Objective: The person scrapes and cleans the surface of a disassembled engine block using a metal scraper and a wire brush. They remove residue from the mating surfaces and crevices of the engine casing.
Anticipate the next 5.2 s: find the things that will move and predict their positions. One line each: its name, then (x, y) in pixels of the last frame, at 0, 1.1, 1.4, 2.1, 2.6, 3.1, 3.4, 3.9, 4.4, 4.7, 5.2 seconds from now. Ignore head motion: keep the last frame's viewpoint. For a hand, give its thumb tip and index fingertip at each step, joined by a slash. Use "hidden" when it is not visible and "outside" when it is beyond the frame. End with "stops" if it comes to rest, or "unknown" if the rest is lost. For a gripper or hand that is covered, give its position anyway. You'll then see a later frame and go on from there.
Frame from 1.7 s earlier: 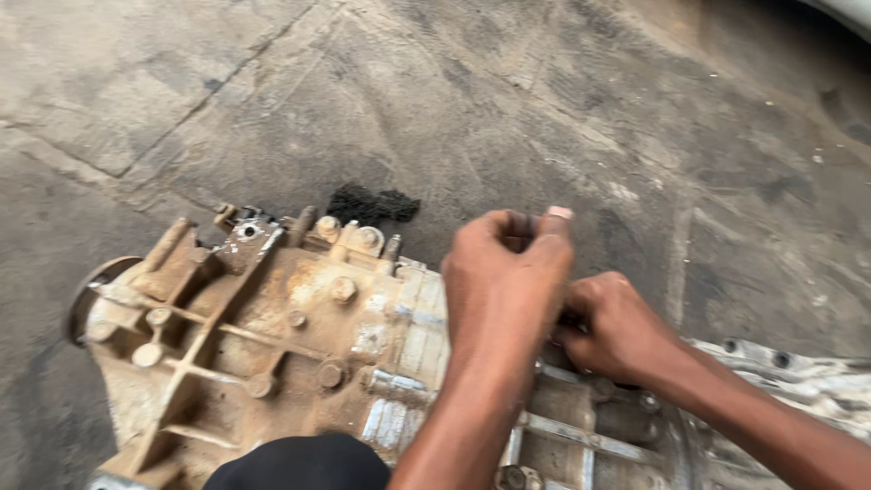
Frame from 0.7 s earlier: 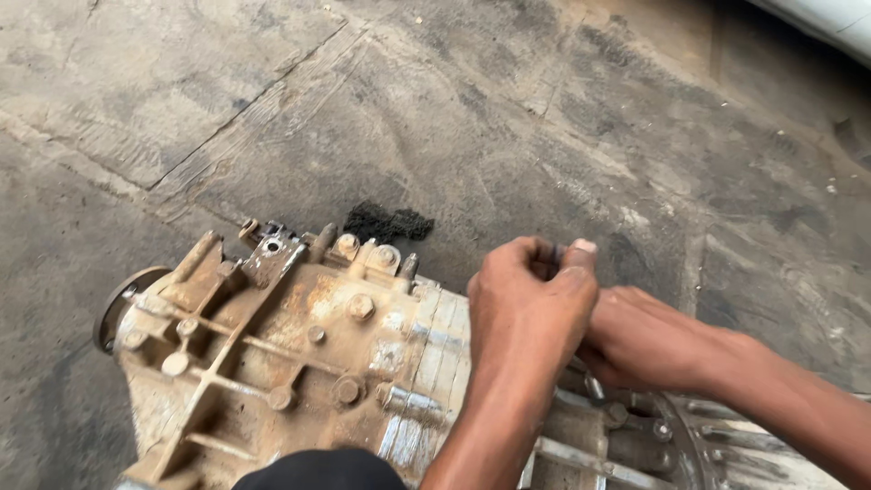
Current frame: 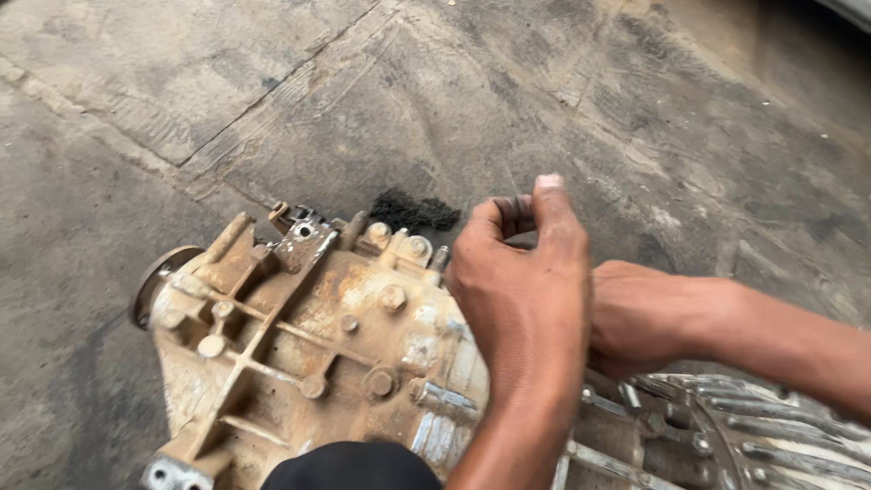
flat metal scraper blade: hidden hidden hidden (587, 326) (551, 340) (548, 349) (544, 352) (542, 356) (571, 321) (567, 319) (572, 313)
left hand: (547, 196)/(551, 233) (482, 168)/(527, 226) (473, 172)/(524, 219) (482, 184)/(518, 240) (498, 192)/(531, 227) (511, 190)/(544, 225) (513, 195)/(536, 229) (521, 190)/(543, 231) (528, 199)/(550, 233) (539, 201)/(557, 231) (547, 198)/(563, 232)
right hand: (587, 352)/(575, 341) (561, 356)/(554, 343) (558, 355)/(555, 343) (600, 333)/(599, 312) (570, 365)/(557, 337) (586, 376)/(570, 360) (578, 381)/(561, 365) (575, 381)/(558, 374) (576, 356)/(583, 321) (575, 357)/(568, 340) (578, 357)/(572, 343)

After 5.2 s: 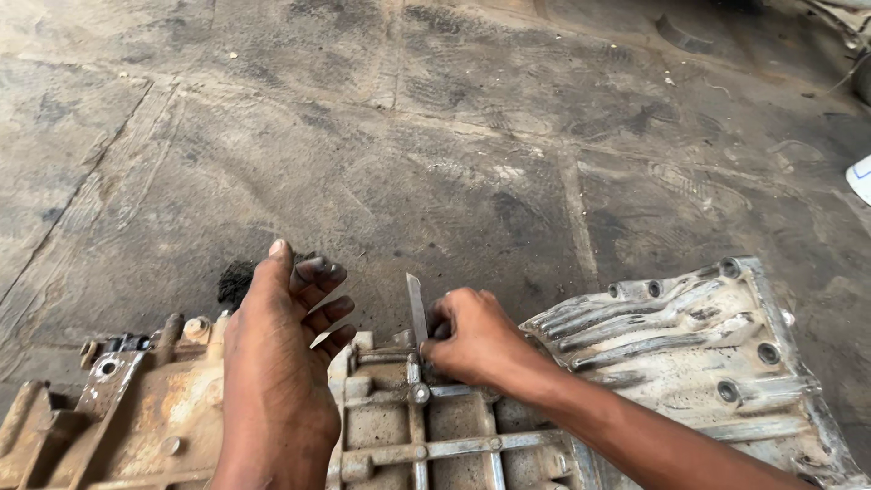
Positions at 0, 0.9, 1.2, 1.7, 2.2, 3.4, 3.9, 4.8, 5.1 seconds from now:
flat metal scraper blade: (418, 313) (413, 325) (425, 319) (394, 345) (426, 277) (420, 318) (413, 338) (457, 285) hidden
left hand: (274, 251)/(316, 270) (284, 248)/(326, 270) (280, 249)/(319, 273) (273, 244)/(313, 267) (335, 267)/(340, 277) (374, 265)/(379, 298) (367, 262)/(377, 299) (343, 257)/(354, 280) (344, 257)/(358, 281)
right hand: (435, 353)/(431, 340) (428, 355)/(419, 342) (432, 348)/(426, 332) (433, 369)/(412, 351) (430, 321)/(429, 297) (427, 345)/(420, 311) (433, 367)/(413, 340) (470, 331)/(457, 313) (486, 309)/(483, 282)

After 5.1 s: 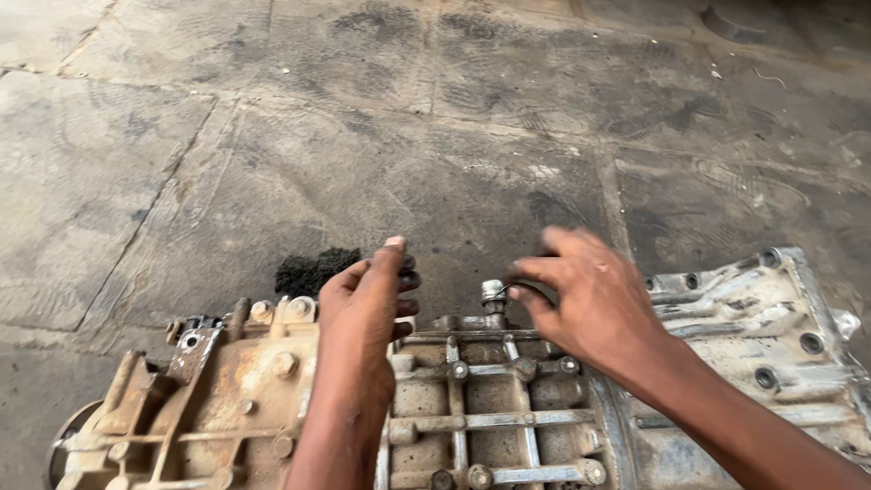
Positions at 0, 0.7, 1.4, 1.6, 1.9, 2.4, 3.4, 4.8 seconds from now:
left hand: (397, 244)/(408, 267) (319, 235)/(352, 257) (300, 235)/(338, 256) (312, 243)/(346, 260) (319, 240)/(347, 259) (318, 240)/(347, 255) (321, 235)/(353, 257) (321, 240)/(345, 258)
right hand: (525, 295)/(522, 270) (451, 317)/(431, 310) (434, 331)/(403, 325) (447, 325)/(410, 324) (438, 328)/(411, 324) (425, 329)/(409, 322) (437, 319)/(408, 325) (456, 325)/(419, 317)

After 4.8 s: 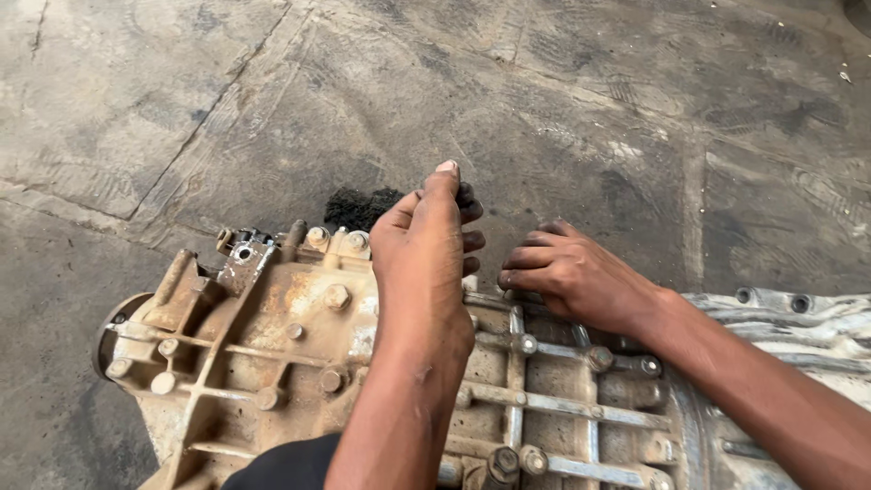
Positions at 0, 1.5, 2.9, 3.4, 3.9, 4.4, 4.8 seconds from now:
left hand: (444, 176)/(461, 202) (452, 176)/(472, 205) (460, 177)/(471, 205) (465, 175)/(479, 203) (468, 175)/(479, 211) (471, 176)/(487, 208) (476, 177)/(489, 209)
right hand: (538, 298)/(502, 282) (557, 304)/(523, 292) (575, 310)/(551, 295) (577, 301)/(551, 289) (572, 309)/(547, 297) (579, 308)/(558, 296) (588, 306)/(562, 296)

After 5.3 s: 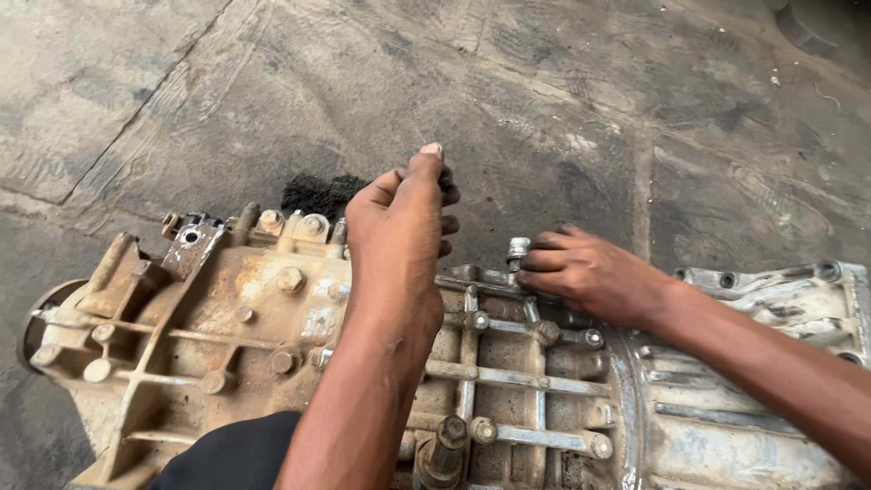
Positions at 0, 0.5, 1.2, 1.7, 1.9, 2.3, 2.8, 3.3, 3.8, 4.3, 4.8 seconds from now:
flat metal scraper blade: hidden hidden hidden hidden hidden hidden hidden hidden (689, 326) (619, 329) (618, 324)
left hand: (436, 153)/(451, 187) (437, 155)/(451, 187) (442, 157)/(455, 186) (455, 153)/(463, 190) (455, 154)/(468, 190) (461, 153)/(470, 189) (463, 153)/(473, 192) (466, 165)/(475, 196) (529, 215)/(512, 243) (550, 227)/(533, 240) (553, 225)/(537, 238)
right hand: (552, 289)/(532, 283) (570, 289)/(541, 281) (574, 284)/(545, 281) (584, 284)/(555, 291) (585, 289)/(556, 290) (586, 284)/(559, 288) (579, 283)/(548, 286) (594, 290)/(571, 289) (697, 338)/(684, 317) (644, 365)/(646, 345) (633, 364)/(639, 346)

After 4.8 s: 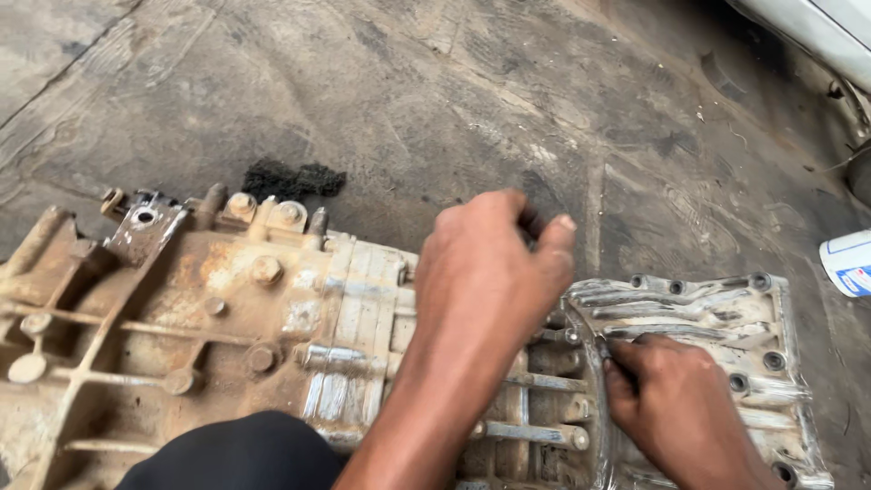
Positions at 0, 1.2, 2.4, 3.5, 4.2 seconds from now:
left hand: (561, 230)/(538, 242) (571, 243)/(545, 250) (568, 251)/(539, 253) (570, 252)/(538, 250) (502, 270)/(475, 262)
right hand: (601, 369)/(606, 352) (607, 359)/(606, 338) (597, 340)/(595, 321) (613, 374)/(611, 354) (613, 310)/(602, 321)

